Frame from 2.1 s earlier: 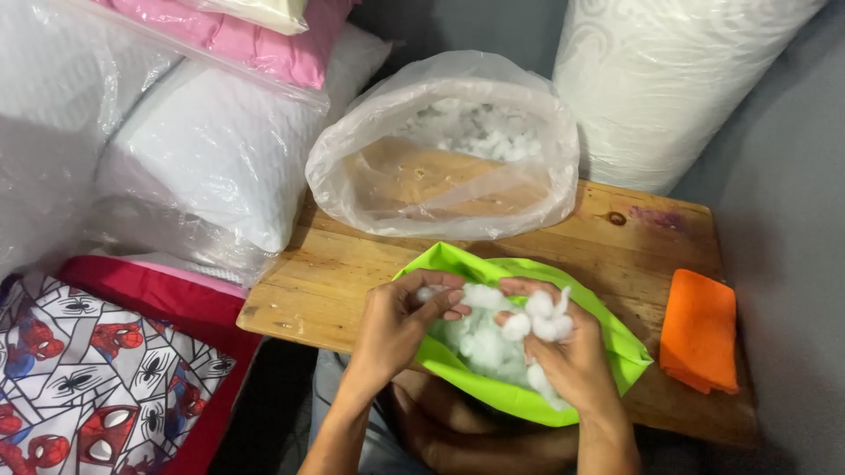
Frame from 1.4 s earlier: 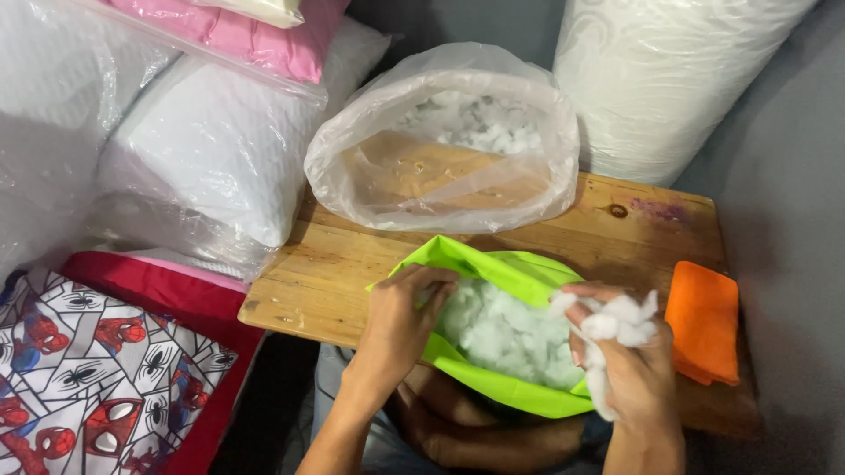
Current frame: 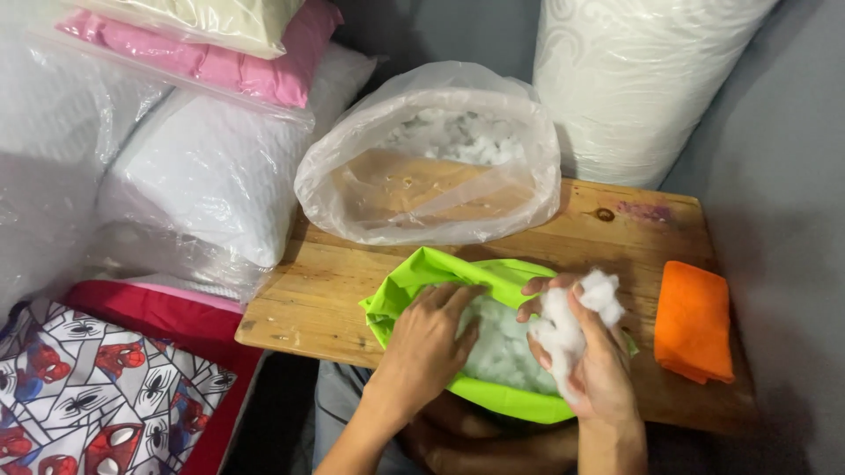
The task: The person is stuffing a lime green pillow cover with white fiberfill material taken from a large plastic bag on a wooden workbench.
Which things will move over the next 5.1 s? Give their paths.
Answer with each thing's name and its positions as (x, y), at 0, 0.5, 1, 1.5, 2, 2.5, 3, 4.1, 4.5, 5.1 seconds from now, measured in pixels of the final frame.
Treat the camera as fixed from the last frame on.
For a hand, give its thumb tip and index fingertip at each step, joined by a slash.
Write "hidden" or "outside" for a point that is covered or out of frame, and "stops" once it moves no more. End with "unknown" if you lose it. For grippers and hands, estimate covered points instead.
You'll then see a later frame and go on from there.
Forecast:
handful of white fiberfill: (576, 319) (569, 312) (558, 301) (579, 297) (516, 310) (503, 317) (517, 321) (520, 328) (527, 313) (495, 318)
left hand: (477, 321)/(486, 287) (444, 322)/(455, 327) (482, 307)/(478, 280) (461, 320)/(458, 303) (457, 302)/(456, 282) (442, 286)/(447, 275) (462, 308)/(463, 280) (452, 293)/(458, 285) (430, 322)/(457, 286) (496, 337)/(474, 293)
right hand: (572, 295)/(554, 289) (570, 288)/(560, 276) (566, 285)/(561, 272) (537, 307)/(585, 282) (514, 311)/(496, 285) (497, 317)/(497, 298) (515, 331)/(530, 319) (500, 331)/(503, 323) (505, 314)/(515, 300) (482, 323)/(500, 307)

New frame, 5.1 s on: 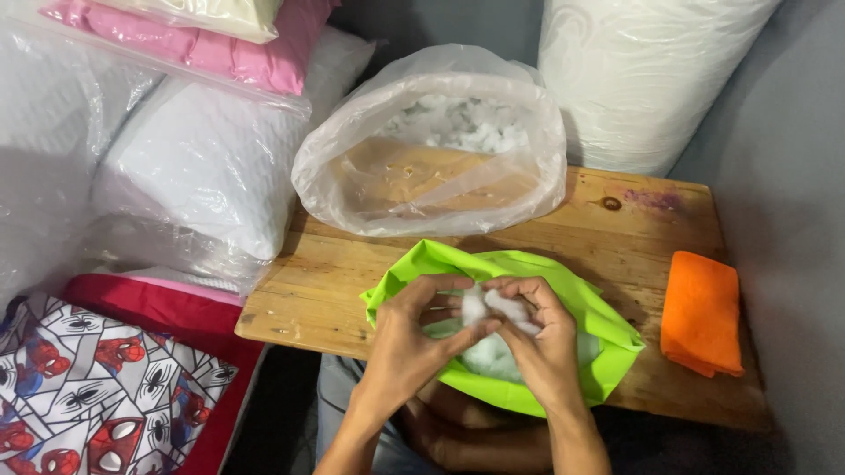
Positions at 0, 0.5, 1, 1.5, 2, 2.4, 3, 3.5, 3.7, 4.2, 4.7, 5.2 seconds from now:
handful of white fiberfill: (496, 310) (530, 311) (505, 303) (547, 309) (477, 286) (495, 283) (505, 307) (524, 314) (535, 321) (501, 312) (557, 331) (480, 288)
left hand: (497, 330)/(475, 284) (449, 295)/(453, 274) (461, 299)/(462, 283) (377, 256)/(374, 242) (465, 333)/(450, 304) (430, 334)/(447, 339) (449, 308)/(456, 291) (465, 310)/(472, 300) (425, 276)/(430, 276) (449, 295)/(454, 291) (407, 274)/(412, 261) (454, 338)/(464, 330)
right hand: (483, 315)/(501, 298) (499, 308)/(522, 306) (478, 306)/(480, 295) (513, 310)/(517, 298) (462, 290)/(471, 284) (475, 287)/(479, 277) (506, 283)/(504, 288) (499, 329)/(509, 315) (520, 349)/(537, 334) (470, 328)/(474, 287) (520, 339)/(518, 327) (463, 291)/(475, 286)

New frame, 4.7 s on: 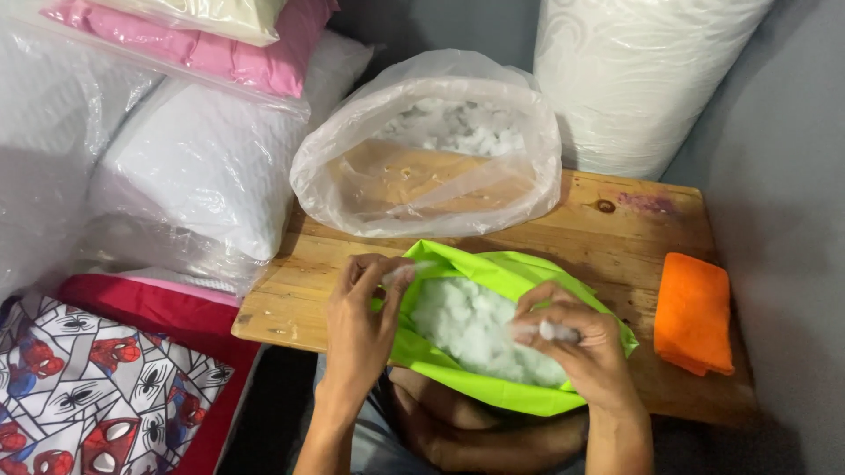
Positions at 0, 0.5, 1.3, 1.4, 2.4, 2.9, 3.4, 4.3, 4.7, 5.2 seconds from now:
handful of white fiberfill: (554, 331) (479, 289) (486, 301) (480, 293) (446, 302) (561, 308) (511, 297) (471, 303) (483, 301) (427, 301)
left hand: (407, 275)/(412, 262) (452, 339)/(462, 331) (392, 296)/(384, 308) (391, 293)/(384, 299) (440, 293)/(432, 308) (383, 274)/(382, 290) (432, 300)/(436, 274) (437, 301)/(440, 288) (398, 297)/(399, 280) (429, 310)/(429, 279)
right hand: (518, 339)/(516, 328) (462, 292)/(474, 288) (462, 304)/(466, 292) (469, 311)/(462, 278) (458, 312)/(459, 308) (584, 288)/(591, 284) (516, 300)/(533, 275) (523, 309)/(527, 295) (486, 307)/(479, 291) (461, 310)/(457, 299)

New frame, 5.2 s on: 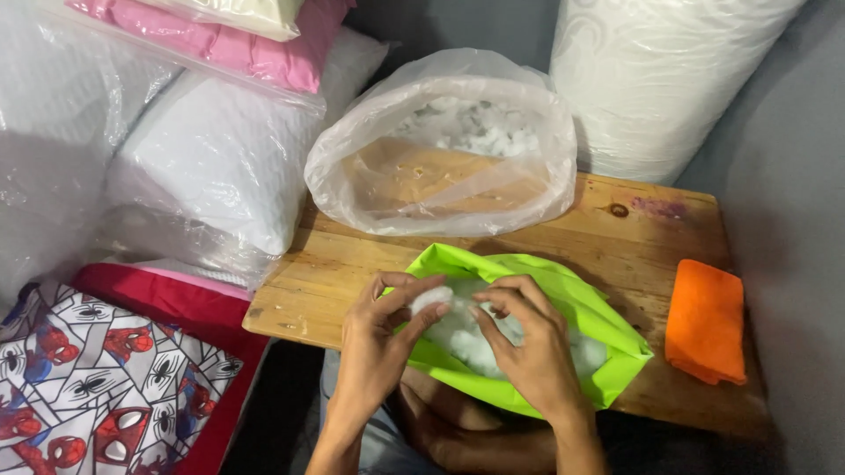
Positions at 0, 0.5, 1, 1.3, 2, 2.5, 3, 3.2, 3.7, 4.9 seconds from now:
handful of white fiberfill: (441, 301) (476, 303) (477, 310) (477, 306) hidden hidden hidden hidden hidden hidden
left hand: (443, 310)/(444, 279) (466, 315)/(469, 293) (465, 308)/(462, 309) (440, 290)/(443, 292) (472, 324)/(479, 323) (471, 358)/(484, 350) (408, 310)/(405, 309) (398, 305)/(402, 301) (419, 306)/(417, 306) (419, 311)/(421, 301)
right hand: (475, 312)/(470, 300) (493, 311)/(495, 302) (497, 316)/(499, 309) (504, 317)/(508, 309) (492, 308)/(477, 296) (499, 320)/(477, 302) (442, 359)/(432, 342) (491, 332)/(490, 336) (474, 345)/(470, 335) (501, 369)/(475, 307)

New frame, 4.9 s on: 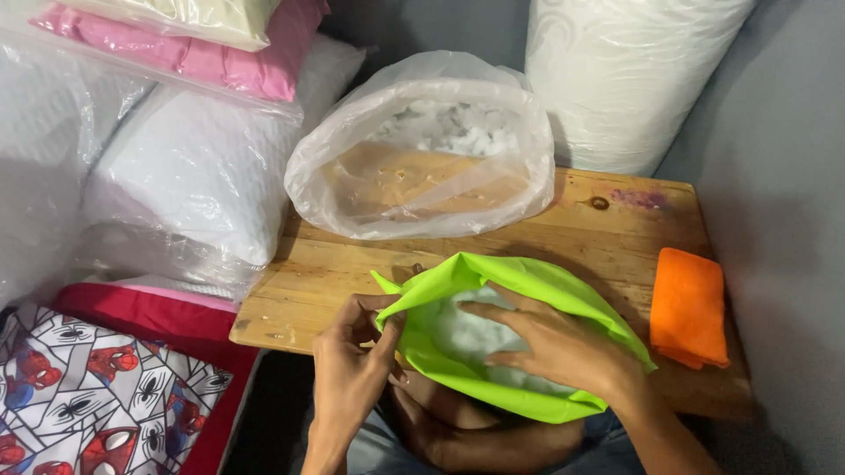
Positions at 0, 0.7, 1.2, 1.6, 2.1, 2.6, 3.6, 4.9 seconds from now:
lime green pillow cover: (512, 336) (501, 295) (508, 308) (507, 310) (517, 317) (501, 325) (476, 320) (476, 320)
left hand: (400, 314)/(402, 304) (417, 324)/(397, 293) (400, 247)/(399, 255) (405, 268)/(402, 280) (409, 261)/(394, 294) (422, 305)/(414, 268) (386, 183)/(389, 167) (412, 199)/(395, 182)
right hand: (487, 366)/(458, 307) (526, 345)/(526, 289) (477, 326)/(474, 283) (465, 336)/(437, 318) (456, 352)/(440, 309) (494, 307)/(500, 307) (376, 105)/(387, 84) (427, 74)/(468, 64)

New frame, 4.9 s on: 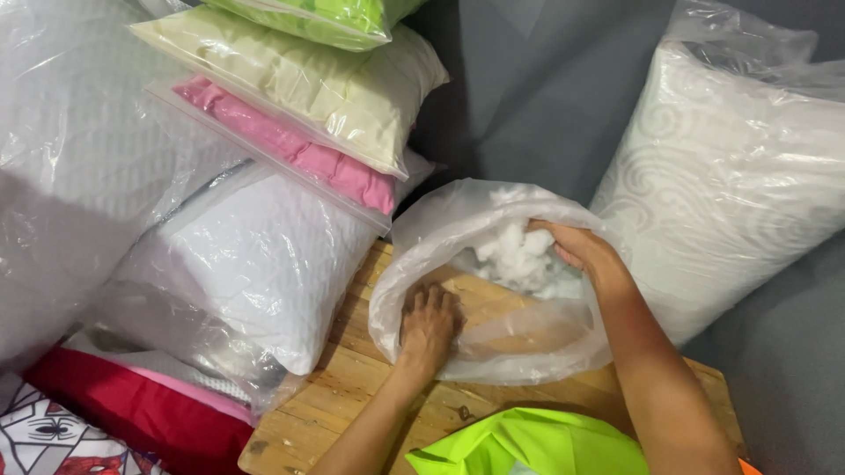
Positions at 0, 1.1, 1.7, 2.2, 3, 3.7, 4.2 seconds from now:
small white fiberfill tuft: hidden (521, 281) (557, 266) outside hidden hidden hidden
white fiberfill clump: hidden hidden hidden hidden (499, 310) (545, 335) outside
left hand: (462, 323)/(448, 300) (481, 324)/(461, 295) (474, 330)/(465, 301) (482, 314)/(478, 286) (488, 301)/(483, 289) (488, 319)/(481, 286) (468, 321)/(469, 301)
right hand: (522, 221)/(550, 216) (496, 288)/(494, 274) (546, 286)/(541, 278) outside/(542, 466) (491, 331)/(488, 276) (523, 359)/(533, 325) outside/(516, 442)

